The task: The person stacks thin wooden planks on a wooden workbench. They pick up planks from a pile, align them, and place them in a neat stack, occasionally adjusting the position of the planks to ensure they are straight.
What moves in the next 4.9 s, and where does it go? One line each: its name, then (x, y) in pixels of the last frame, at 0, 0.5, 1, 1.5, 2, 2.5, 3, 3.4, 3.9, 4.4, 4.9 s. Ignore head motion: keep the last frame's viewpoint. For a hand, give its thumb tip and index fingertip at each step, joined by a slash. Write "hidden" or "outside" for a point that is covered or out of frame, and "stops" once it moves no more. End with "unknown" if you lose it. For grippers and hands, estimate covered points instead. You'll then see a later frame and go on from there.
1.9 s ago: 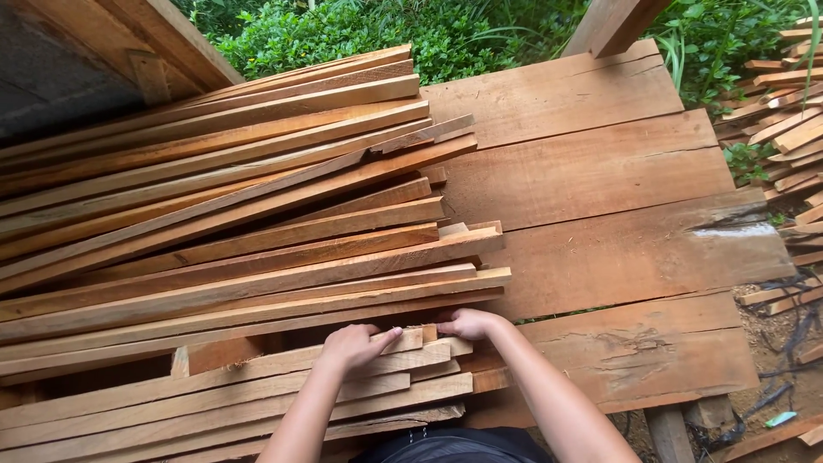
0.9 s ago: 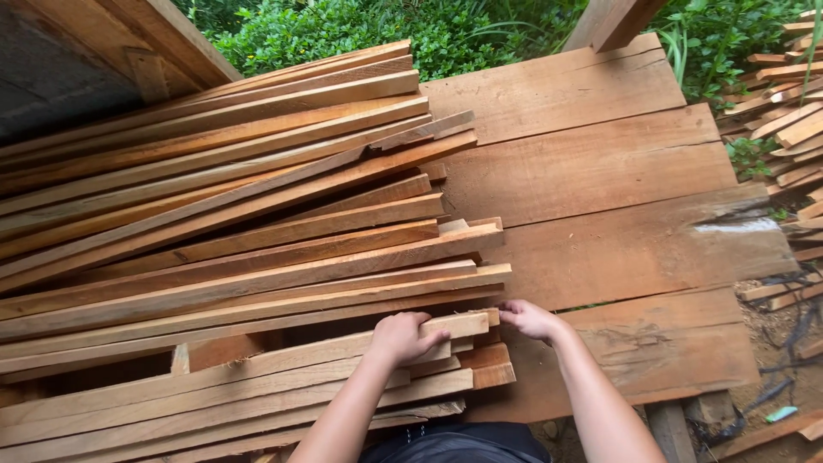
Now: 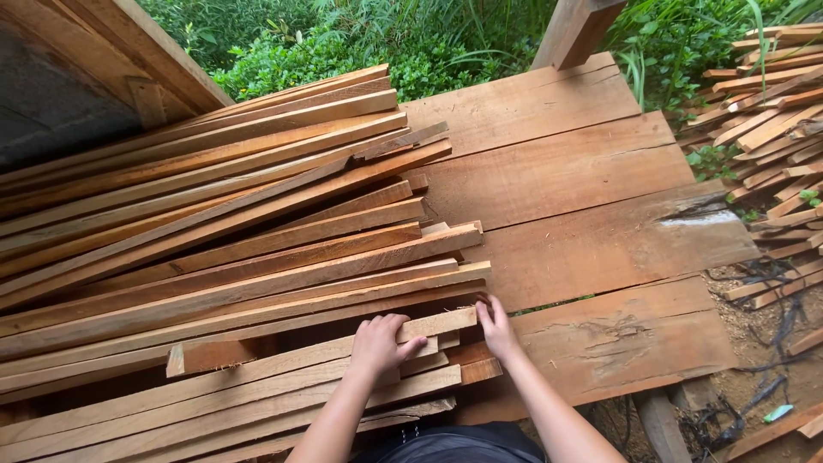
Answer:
pale wooden plank: (225, 397) (225, 397) (225, 397) (225, 397) (225, 397) (225, 397) (225, 397) (225, 397) (225, 397) (232, 388) (248, 381)
pale wooden plank: (219, 419) (219, 419) (219, 419) (219, 419) (219, 419) (219, 419) (219, 419) (219, 419) (219, 419) (219, 419) (246, 403)
left hand: (424, 340)/(405, 319) (426, 336)/(407, 317) (431, 333)/(414, 314) (444, 328)/(427, 309) (418, 343)/(397, 306) (395, 398)/(363, 329) (394, 398)/(364, 329) (388, 357)/(360, 319) (386, 333)/(365, 326) (389, 333)/(366, 329) (387, 330)/(361, 319)
right hand: (482, 300)/(482, 294) (478, 318)/(476, 302) (493, 287)/(488, 294) (493, 285)/(475, 290) (514, 318)/(507, 324) (440, 336)/(454, 331) (433, 341)/(463, 328) (441, 343)/(466, 323) (443, 338)/(448, 333) (452, 340)/(463, 332) (507, 308)/(503, 303)

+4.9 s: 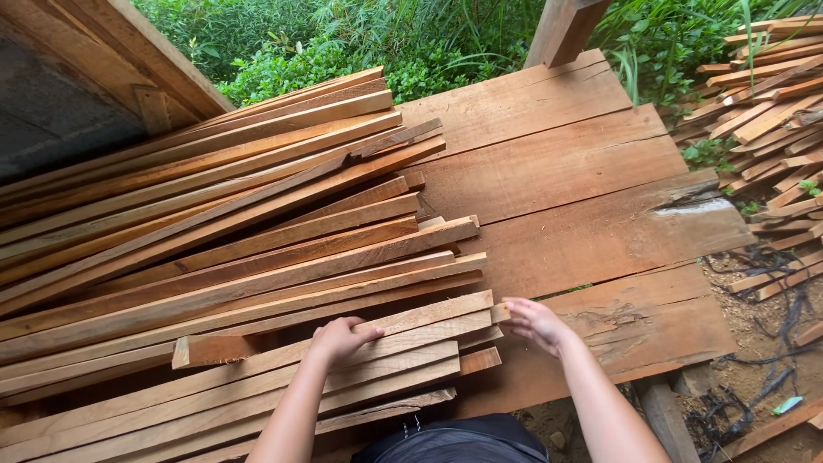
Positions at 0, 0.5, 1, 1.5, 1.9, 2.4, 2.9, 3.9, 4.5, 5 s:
right hand: (503, 307)/(499, 303) (494, 261)/(479, 284) (503, 262)/(475, 283) (507, 270)/(477, 285) (491, 274)/(494, 286) (515, 334)/(509, 342) (449, 361)/(461, 356) (465, 325)/(471, 326) (492, 316)/(496, 315) (487, 270)/(487, 281)

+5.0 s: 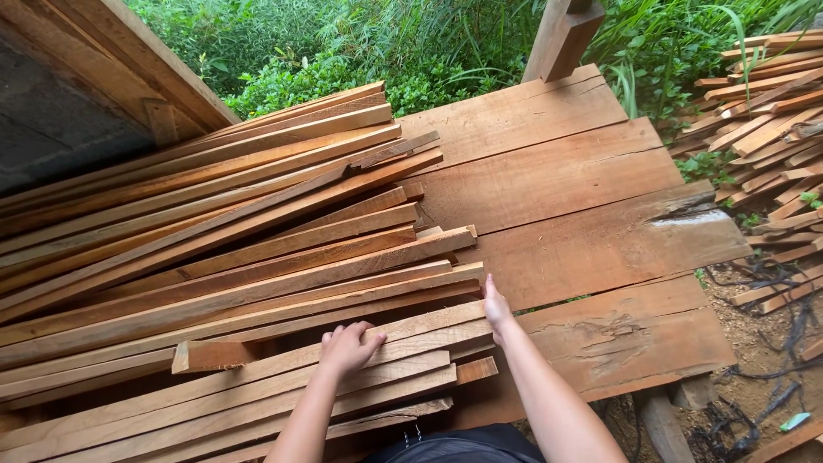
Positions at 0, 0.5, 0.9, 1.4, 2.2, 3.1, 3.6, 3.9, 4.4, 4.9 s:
pale wooden plank: (244, 410) (244, 410) (241, 417) (250, 414) (262, 410) (259, 408) (253, 403) stops
right hand: (488, 275)/(488, 287) (447, 369)/(457, 343) (436, 390)/(440, 355) (439, 386)/(452, 353) (502, 278)/(492, 294) (484, 295)/(463, 301) (518, 305)/(500, 317) (500, 313)/(480, 322) (490, 321)/(475, 322) (496, 308)/(499, 309)

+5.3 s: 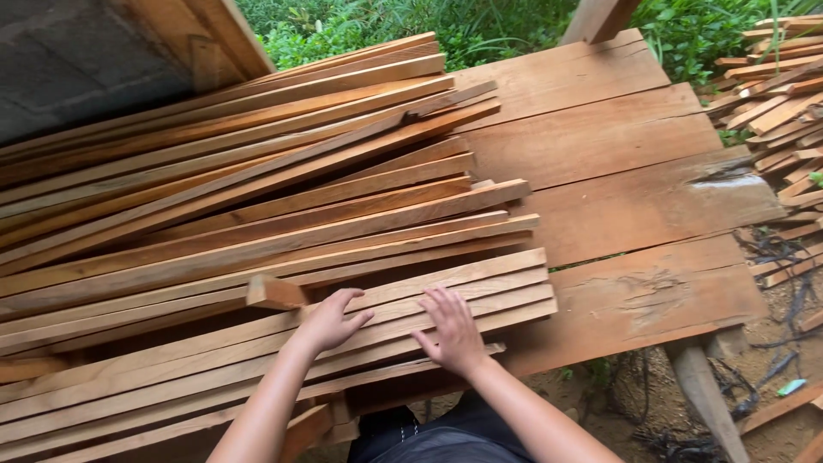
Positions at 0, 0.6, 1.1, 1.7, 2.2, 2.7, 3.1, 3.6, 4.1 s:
thin plank with ragged end: (283, 400) (283, 400) (283, 400) (283, 400) (283, 400) (283, 400) (283, 400) (258, 406) (265, 388)
left hand: (372, 314)/(362, 293) (303, 379)/(264, 323) (279, 372)/(247, 329) (189, 415)/(157, 362) (182, 417)/(173, 355) (182, 422)/(166, 355) (184, 405)/(168, 352) (170, 448)/(156, 423) (145, 437)/(140, 418)
right hand: (414, 331)/(422, 298) (376, 339)/(391, 295) (327, 343)/(343, 310) (221, 410)/(217, 344) (238, 401)/(193, 349) (216, 412)/(199, 348) (208, 397)/(214, 335) (214, 441)/(220, 417) (220, 419)/(215, 403)

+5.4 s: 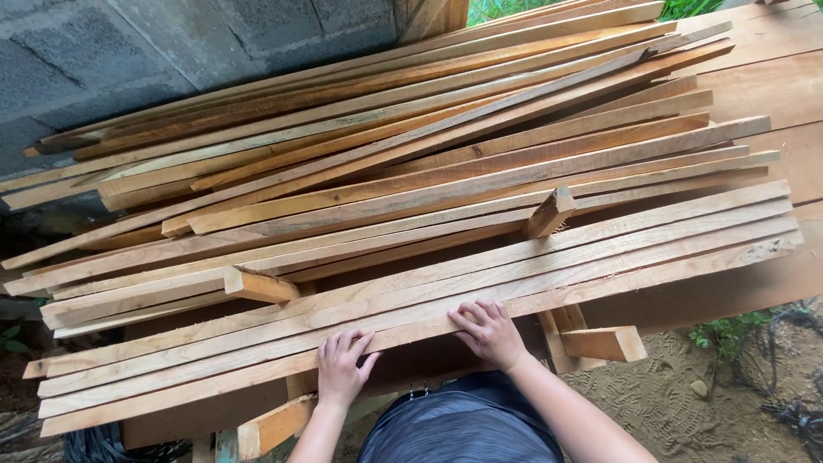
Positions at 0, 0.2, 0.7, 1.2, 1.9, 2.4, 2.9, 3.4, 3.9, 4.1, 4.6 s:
thin plank with ragged end: (417, 331) (414, 330) (409, 329) (414, 336) (414, 336) (414, 336) (414, 336) (414, 336) (414, 336) (599, 293) (591, 298)
left hand: (377, 357)/(369, 334) (376, 355)/(368, 332) (401, 347)/(393, 326) (401, 357)/(390, 297) (433, 350)/(410, 290) (533, 325)/(527, 267) (515, 326)/(512, 268) (596, 292)/(547, 247) (648, 305)/(639, 253) (698, 285)/(693, 251) (713, 286)/(704, 252)
right hand: (458, 335)/(450, 311) (459, 333)/(450, 312) (480, 331)/(476, 306) (464, 341)/(453, 279) (458, 341)/(452, 281) (604, 288)/(622, 239) (608, 306)/(590, 242) (660, 293)/(655, 245) (736, 258)/(731, 232) (760, 229)/(719, 235) (746, 221)/(708, 229)

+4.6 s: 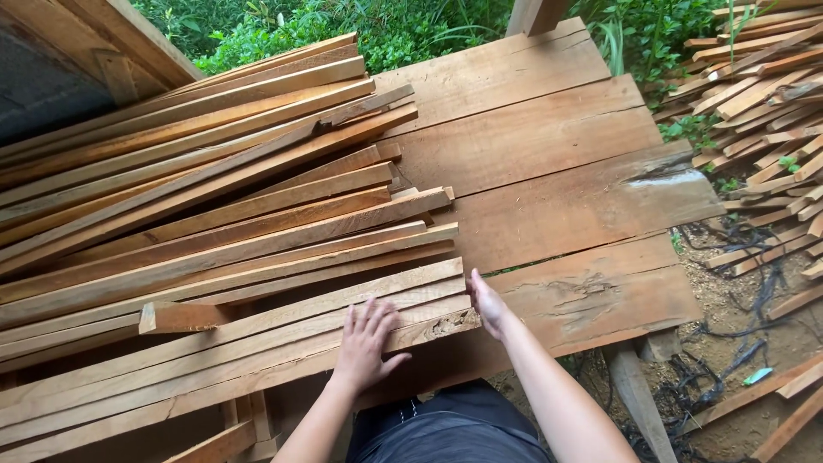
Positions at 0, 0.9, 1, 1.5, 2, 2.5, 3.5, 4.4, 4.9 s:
pale wooden plank: (231, 331) (231, 331) (231, 331) (231, 331) (231, 331) (231, 331) (231, 331) (207, 361) (182, 357)
left hand: (409, 351)/(400, 316) (378, 342)/(358, 295) (354, 341)/(342, 301) (228, 383)/(188, 345) (220, 387)/(187, 344) (116, 442)/(86, 387) (106, 438)/(95, 391) (114, 415)/(109, 382) (114, 417)/(90, 381)
right hand: (473, 270)/(457, 274) (402, 280)/(407, 261) (343, 322)/(346, 297) (276, 355)/(290, 308) (268, 361)/(287, 312) (52, 446)/(101, 380) (137, 425)/(99, 378) (101, 383)/(168, 345) (84, 379)/(149, 341)

